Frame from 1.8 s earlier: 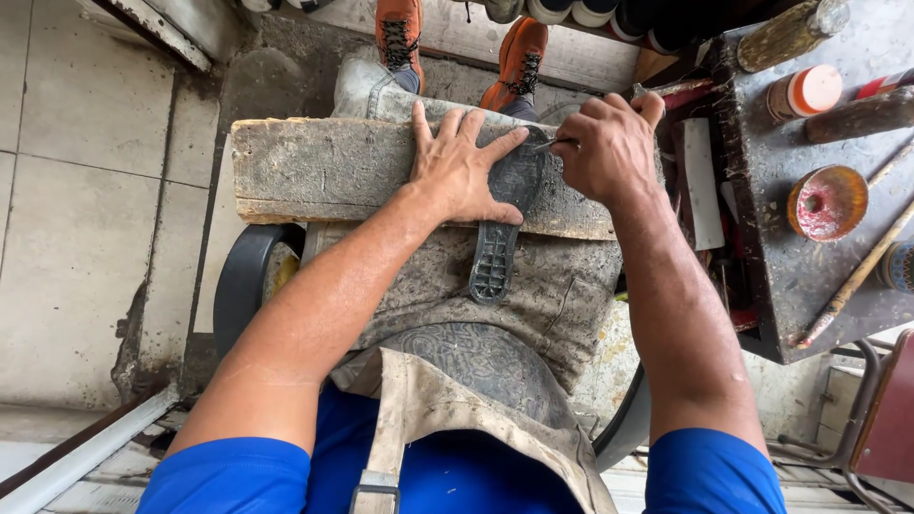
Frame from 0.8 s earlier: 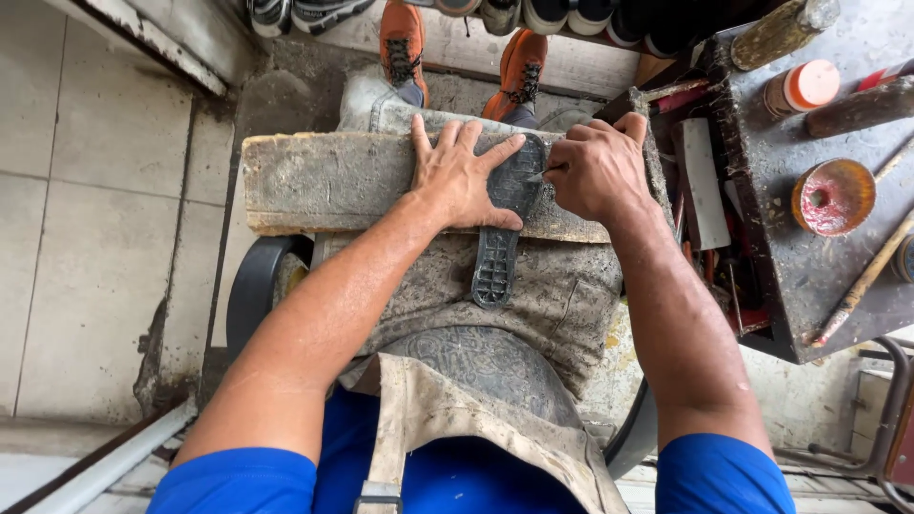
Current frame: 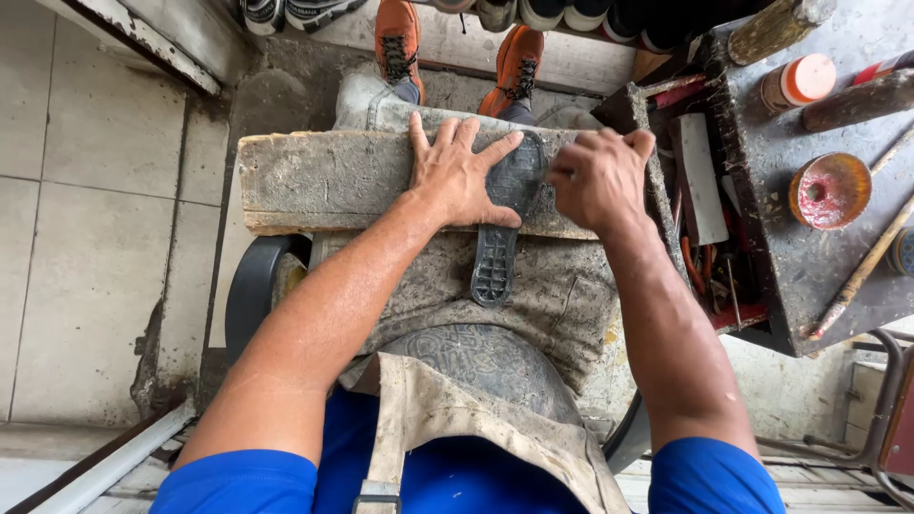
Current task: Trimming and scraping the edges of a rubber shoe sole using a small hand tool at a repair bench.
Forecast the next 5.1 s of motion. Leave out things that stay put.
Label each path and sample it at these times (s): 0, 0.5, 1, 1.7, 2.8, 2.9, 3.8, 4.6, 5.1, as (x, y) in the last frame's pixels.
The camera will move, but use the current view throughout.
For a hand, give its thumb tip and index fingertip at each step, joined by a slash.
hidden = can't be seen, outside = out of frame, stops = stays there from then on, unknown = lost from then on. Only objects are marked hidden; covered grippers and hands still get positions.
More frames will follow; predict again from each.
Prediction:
small metal scraping knife: (551, 174) (551, 172) (554, 157) (550, 203) (555, 142) (558, 155) (556, 171) (555, 169) (541, 210)
left hand: (522, 223)/(516, 134) (523, 223)/(516, 133) (521, 221)/(518, 131) (520, 223)/(516, 134) (517, 243)/(519, 135) stops
right hand: (552, 175)/(560, 175) (550, 170)/(558, 176) (552, 158)/(561, 156) (547, 204)/(554, 203) (552, 144)/(561, 139) (552, 164)/(565, 154) (551, 166)/(564, 170) (546, 169)/(558, 169) (534, 213)/(547, 212)

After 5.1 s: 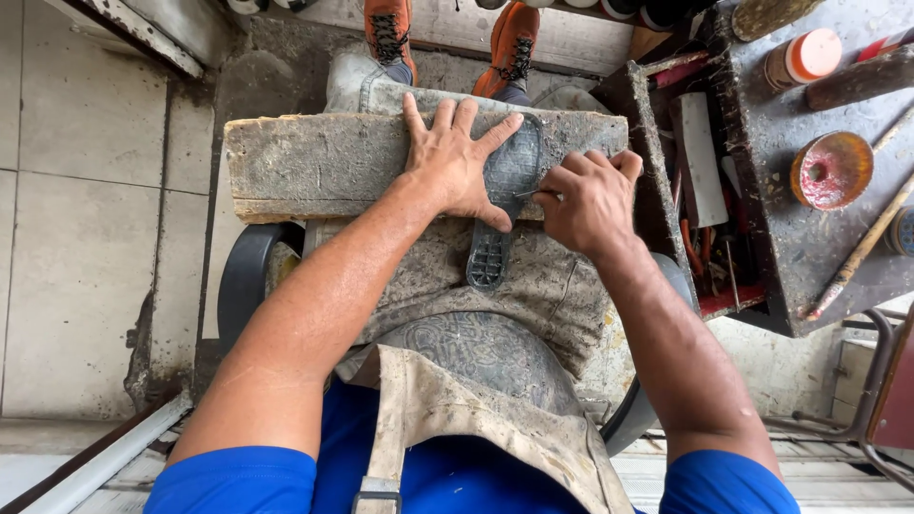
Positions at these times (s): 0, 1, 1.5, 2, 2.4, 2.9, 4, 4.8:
small metal scraping knife: (541, 193) (550, 167) (553, 140) (549, 177) (549, 178) (546, 194) (548, 173) (553, 177)
right hand: (534, 196)/(547, 195) (550, 162)/(557, 168) (552, 143)/(558, 141) (540, 179)/(557, 180) (546, 181)/(558, 182) (545, 191)/(553, 195) (542, 178)/(556, 175) (549, 182)/(559, 180)

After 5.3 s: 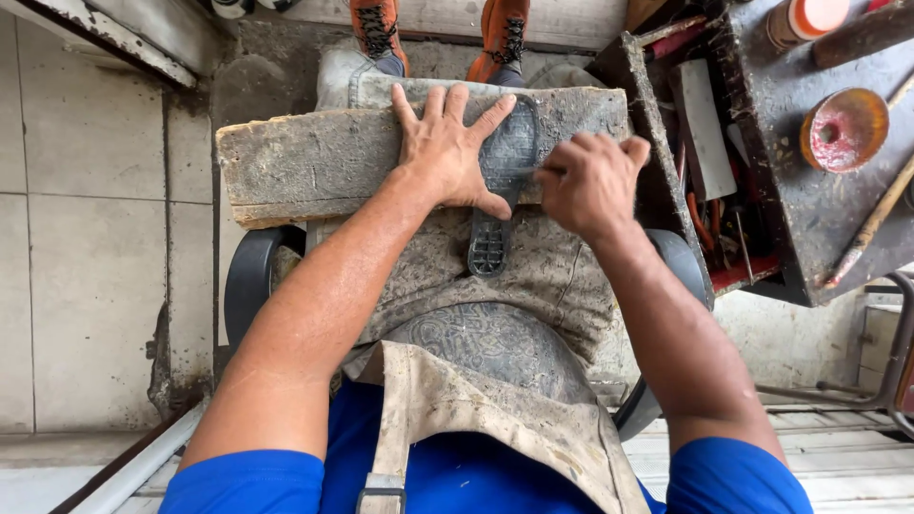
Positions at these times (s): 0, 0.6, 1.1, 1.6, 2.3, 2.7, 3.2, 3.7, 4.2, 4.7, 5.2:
black rubber shoe sole: (501, 183) (502, 180) (498, 189) (507, 172) (517, 153) (528, 145) stops
small metal scraping knife: (543, 168) (635, 161) (629, 168) (623, 171) (580, 127) (558, 115) (556, 135) (550, 151) (562, 133) (552, 163) (560, 141)
left hand: (512, 215)/(510, 96) (509, 210)/(512, 100) (533, 170)/(528, 126) (565, 81)/(535, 74) (543, 195)/(530, 105) (544, 178)/(521, 74) (545, 200)/(524, 100) (542, 207)/(524, 102) stops
right hand: (538, 168)/(551, 171) (585, 184)/(596, 176) (609, 181)/(623, 177) (608, 172)/(624, 167) (579, 137)/(578, 128) (557, 122)/(556, 104) (555, 141)/(563, 137) (547, 148)/(549, 154) (561, 136)/(570, 132) (547, 158)/(552, 168) (570, 136)/(561, 147)

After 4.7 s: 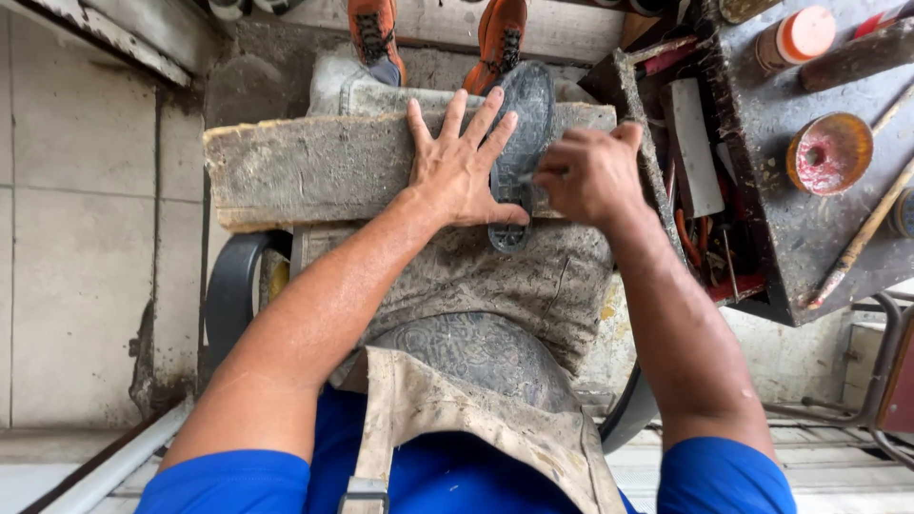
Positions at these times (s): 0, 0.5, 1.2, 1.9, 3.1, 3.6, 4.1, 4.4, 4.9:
black rubber shoe sole: (520, 156) (519, 156) (520, 156) (520, 156) (519, 153) (520, 156) (517, 116) stops
small metal scraping knife: (541, 174) (550, 153) (541, 190) (551, 167) (590, 211) (591, 247) (593, 151) (553, 93) (605, 135)
left hand: (529, 224)/(513, 112) (529, 222)/(513, 114) (528, 238)/(514, 114) (524, 242)/(515, 112) (508, 245)/(512, 102) (514, 181)/(490, 144) (534, 211)/(527, 179) (527, 205)/(520, 176) (551, 224)/(503, 197)
right hand: (536, 170)/(541, 179) (560, 148)/(550, 159) (533, 200)/(540, 202) (547, 163)/(551, 172) (572, 215)/(579, 214) (585, 261)/(581, 248) (558, 169)/(581, 140) (521, 118)/(534, 103) (601, 154)/(592, 141)

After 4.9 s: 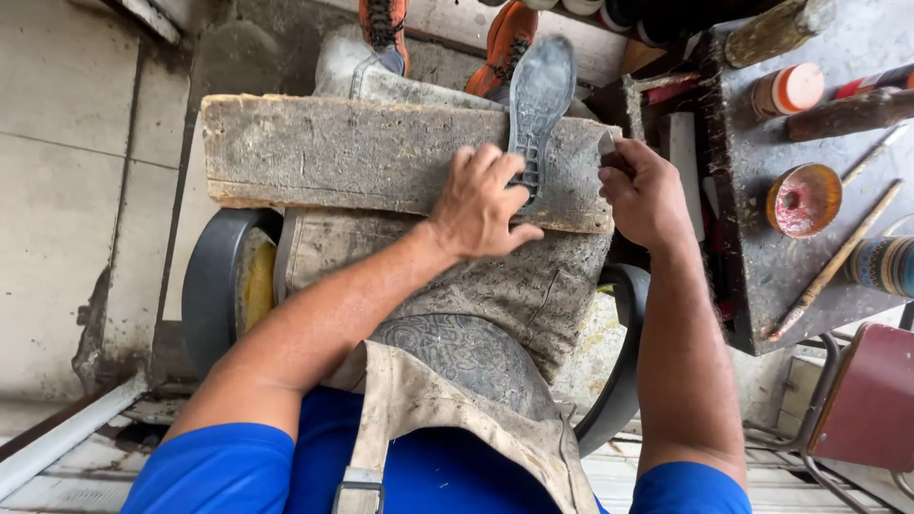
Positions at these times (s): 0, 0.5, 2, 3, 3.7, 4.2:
small metal scraping knife: (611, 156) (570, 129) (554, 170) (555, 180) (552, 162) (548, 186)
left hand: (550, 235)/(505, 202) (533, 220)/(528, 131) stops
right hand: (606, 173)/(598, 160) (572, 134)/(574, 120) (563, 160)/(562, 174) (556, 180)/(564, 184) (549, 163)/(557, 169) (555, 179)/(557, 194)

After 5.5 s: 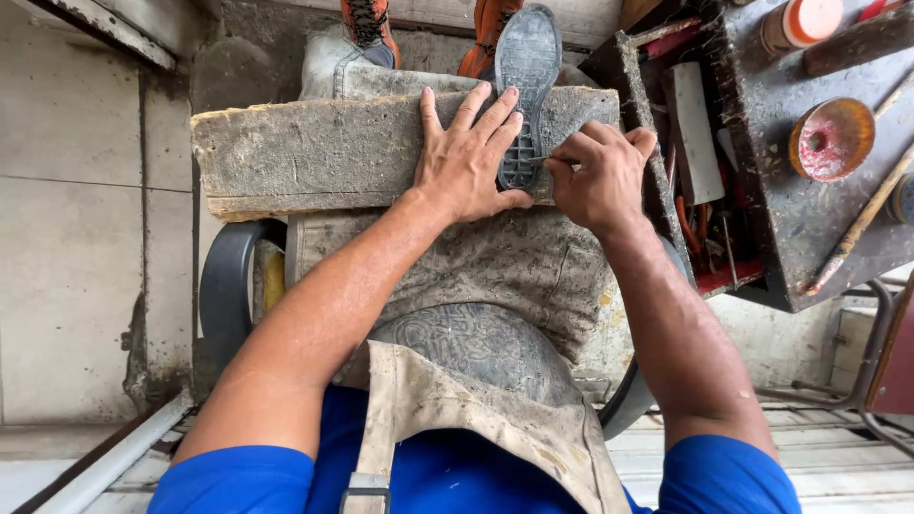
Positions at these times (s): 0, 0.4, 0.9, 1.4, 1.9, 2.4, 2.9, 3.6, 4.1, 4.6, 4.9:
small metal scraping knife: (550, 160) (551, 158) (555, 181) (560, 160) (559, 146) (551, 151) (555, 169) (553, 162) (546, 184) (556, 164) (563, 114)
right hand: (551, 160)/(558, 162) (551, 158)/(556, 161) (555, 180)/(556, 186) (564, 150)/(561, 162) (573, 137)/(569, 160) (557, 142)/(562, 155) (556, 169)/(563, 175) (562, 150)/(563, 166) (544, 181)/(548, 183) (557, 157)/(561, 167) (559, 112)/(570, 115)

